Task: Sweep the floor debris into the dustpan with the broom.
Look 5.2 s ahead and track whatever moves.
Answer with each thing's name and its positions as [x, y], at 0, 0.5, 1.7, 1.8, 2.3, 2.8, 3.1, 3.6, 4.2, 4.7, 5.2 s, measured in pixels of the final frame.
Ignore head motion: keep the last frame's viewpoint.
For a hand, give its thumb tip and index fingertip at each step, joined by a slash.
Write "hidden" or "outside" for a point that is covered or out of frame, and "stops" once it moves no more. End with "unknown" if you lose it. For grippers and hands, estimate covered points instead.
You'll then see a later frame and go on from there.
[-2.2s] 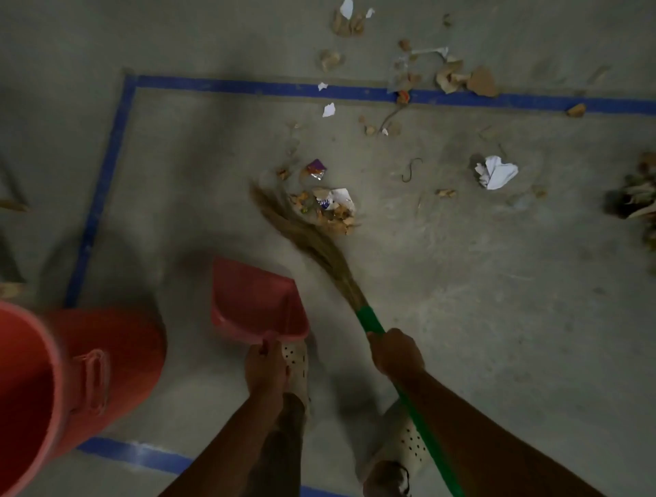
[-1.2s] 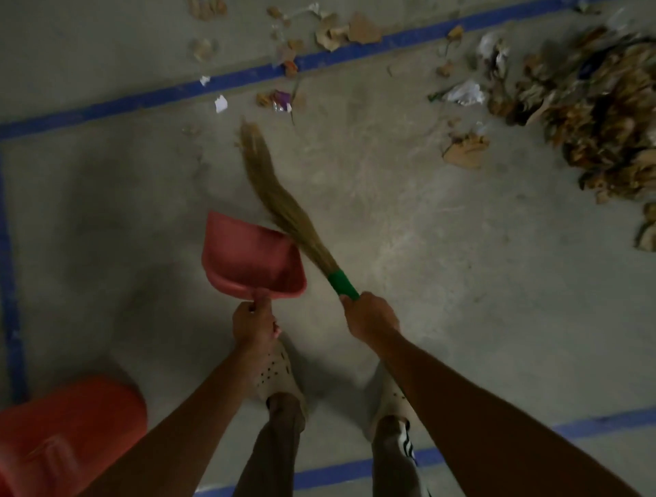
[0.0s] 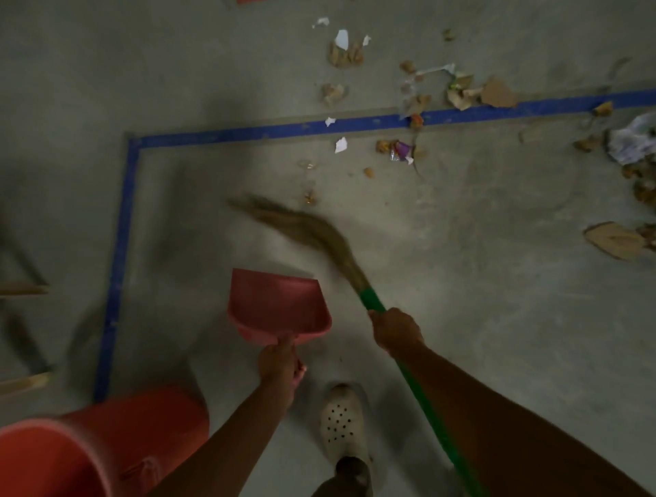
red plastic dustpan: [279, 307] [294, 278] [337, 158] [344, 140] [298, 126] [320, 99] [349, 89] [301, 81] [289, 58] [373, 72] [414, 126]
straw broom with green handle: [366, 294] [472, 265] [538, 168] [514, 144] [336, 126] [431, 162] [482, 132] [329, 83] [415, 125] [474, 130] [528, 216]
left hand: [293, 334]/[294, 349] [302, 309]/[302, 332] [337, 193]/[335, 205] [342, 174]/[340, 189] [304, 152]/[302, 166] [314, 125]/[309, 137] [340, 115]/[332, 130] [302, 110]/[299, 115] [285, 84]/[279, 94] [363, 98]/[353, 113] [398, 155]/[391, 168]
right hand: [371, 309]/[383, 328] [459, 291]/[445, 314] [519, 189]/[501, 216] [496, 165]/[478, 191] [342, 137]/[353, 158] [421, 166]/[405, 191] [460, 140]/[436, 167] [335, 96]/[345, 113] [405, 132]/[393, 156] [457, 147]/[446, 170] [519, 224]/[499, 249]

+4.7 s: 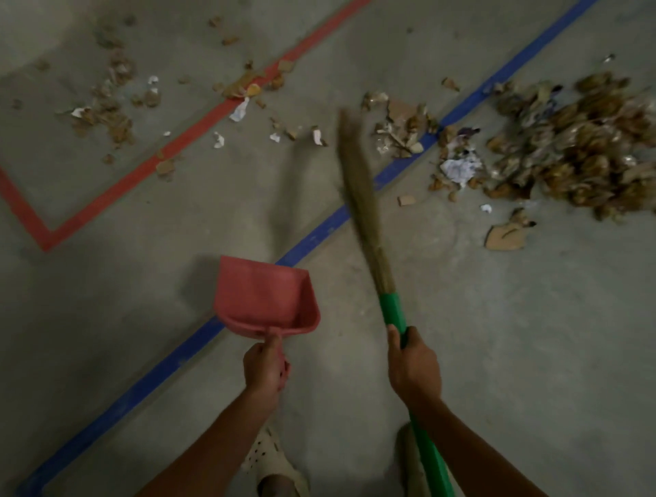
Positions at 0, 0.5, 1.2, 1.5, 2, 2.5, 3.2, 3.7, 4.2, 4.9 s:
red plastic dustpan: [266, 299] [337, 319] [284, 319] [222, 318] [94, 303] [51, 264] [83, 205] [118, 187] [108, 191] [125, 189]
straw broom with green handle: [388, 296] [471, 318] [363, 320] [352, 310] [247, 249] [117, 225] [179, 213] [272, 183] [147, 195] [288, 187]
left hand: [276, 327]/[280, 352] [344, 352]/[351, 376] [295, 350]/[301, 376] [233, 345]/[241, 371] [111, 330]/[119, 352] [76, 299]/[71, 308] [89, 229]/[95, 245] [119, 213]/[118, 229] [114, 217]/[114, 231] [126, 218]/[125, 229]
right hand: [391, 326]/[395, 344] [472, 333]/[474, 359] [371, 353]/[380, 369] [353, 328]/[361, 347] [248, 276]/[257, 301] [120, 244]/[145, 259] [176, 224]/[190, 243] [261, 201]/[254, 220] [145, 210]/[157, 223] [275, 202]/[270, 223]

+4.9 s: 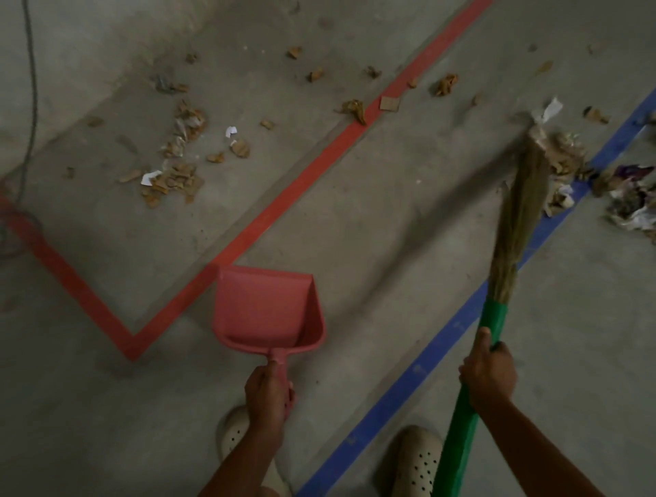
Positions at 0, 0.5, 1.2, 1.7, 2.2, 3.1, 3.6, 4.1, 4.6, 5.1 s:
red plastic dustpan: [269, 313] [173, 336] [113, 326] [42, 277] [70, 254] [99, 186] [48, 203] [27, 238] [152, 156] [189, 153]
straw broom with green handle: [496, 304] [263, 336] [356, 268] [157, 248] [193, 264] [205, 216] [153, 218] [167, 234] [238, 208] [312, 220]
left hand: [276, 354]/[284, 377] [192, 367]/[203, 395] [126, 355]/[136, 384] [63, 321]/[67, 344] [91, 295]/[99, 315] [111, 212]/[122, 234] [78, 245]/[91, 267] [67, 272]/[85, 284] [172, 195]/[179, 214] [195, 179]/[203, 193]
right hand: [481, 326]/[471, 351] [271, 364]/[285, 374] [351, 294]/[346, 327] [165, 275]/[182, 293] [198, 279]/[212, 288] [206, 231]/[215, 247] [161, 236]/[171, 251] [171, 248]/[179, 264] [239, 225]/[249, 235] [307, 234]/[307, 251]

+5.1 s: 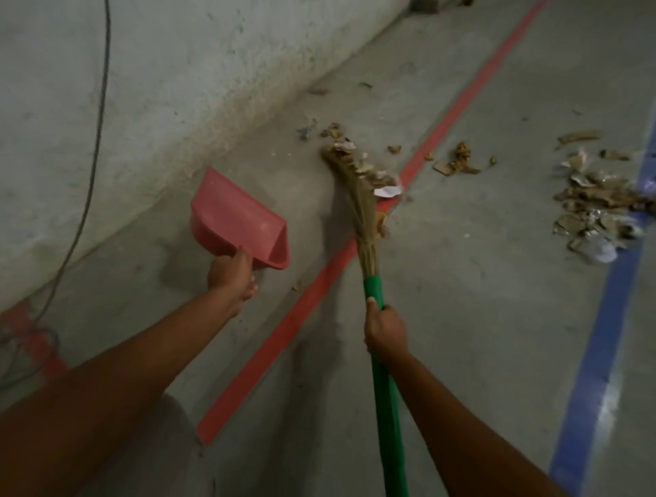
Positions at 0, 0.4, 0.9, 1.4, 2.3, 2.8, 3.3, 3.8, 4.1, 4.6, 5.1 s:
red plastic dustpan: [239, 222] [209, 229] [250, 220] [318, 209] [395, 231] [404, 222] [306, 189] [267, 128] [247, 107] [269, 131] [340, 111]
straw broom with green handle: [372, 281] [305, 325] [369, 316] [404, 309] [468, 292] [548, 315] [413, 208] [375, 167] [349, 157] [348, 178] [431, 178]
left hand: [244, 249]/[252, 264] [221, 253]/[228, 265] [255, 244]/[262, 258] [324, 233]/[330, 253] [394, 258]/[392, 276] [399, 247]/[398, 272] [318, 213]/[324, 227] [270, 154]/[276, 164] [252, 133]/[258, 144] [272, 148]/[272, 169] [336, 133]/[332, 152]
right hand: [371, 296]/[371, 319] [312, 348]/[320, 362] [370, 335]/[372, 356] [407, 334]/[408, 350] [466, 307]/[465, 329] [539, 329]/[524, 354] [413, 220]/[408, 246] [375, 180]/[373, 207] [350, 173]/[352, 192] [347, 192]/[347, 201] [426, 191]/[421, 209]

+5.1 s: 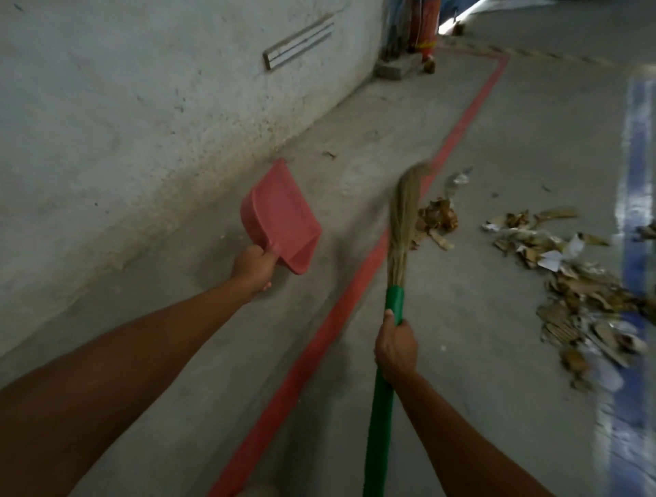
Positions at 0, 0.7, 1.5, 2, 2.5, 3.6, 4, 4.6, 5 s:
red plastic dustpan: [281, 217] [360, 248] [432, 235] [435, 234] [489, 239] [501, 260] [542, 265] [373, 226] [309, 226]
straw broom with green handle: [395, 292] [474, 350] [536, 333] [552, 362] outside outside outside [501, 363] [560, 319]
pile of cardboard and paper scraps: [584, 297] [584, 297] [584, 297] [584, 297] outside outside outside outside outside
left hand: [277, 243]/[272, 266] [352, 268]/[340, 293] [425, 255]/[413, 279] [430, 256]/[413, 280] [477, 261]/[462, 285] [493, 283]/[471, 296] [532, 289]/[507, 305] [370, 249]/[361, 274] [308, 248]/[306, 269]
right hand: [390, 310]/[385, 330] [472, 366]/[468, 392] [532, 357]/[521, 371] [551, 382]/[546, 405] outside outside outside [516, 386]/[522, 401] [558, 340]/[550, 369]

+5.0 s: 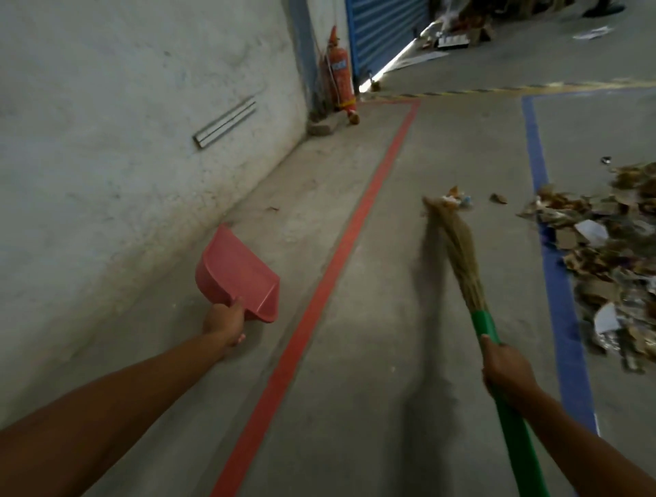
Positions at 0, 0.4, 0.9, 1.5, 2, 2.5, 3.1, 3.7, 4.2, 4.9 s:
red plastic dustpan: [237, 277] [163, 295] [187, 295] [334, 243] [382, 249] [458, 270] [486, 272] [545, 170] [470, 158] [530, 149]
straw broom with green handle: [481, 316] [308, 290] [309, 318] [480, 284] [537, 356] outside outside outside [575, 273] outside
pile of cardboard and paper scraps: [610, 251] [610, 251] [610, 251] [610, 251] [610, 251] outside outside outside outside outside
left hand: [239, 298]/[241, 318] [173, 317]/[180, 334] [197, 317]/[202, 333] [337, 264]/[335, 289] [385, 275]/[376, 296] [451, 298]/[441, 321] [480, 298]/[471, 321] [533, 193]/[529, 210] [468, 178]/[459, 206] [534, 168]/[521, 185]
right hand: [484, 336]/[485, 366] [313, 310]/[321, 326] [314, 332]/[321, 349] [480, 308]/[474, 328] [538, 374]/[535, 402] outside outside outside [585, 282]/[596, 304] outside

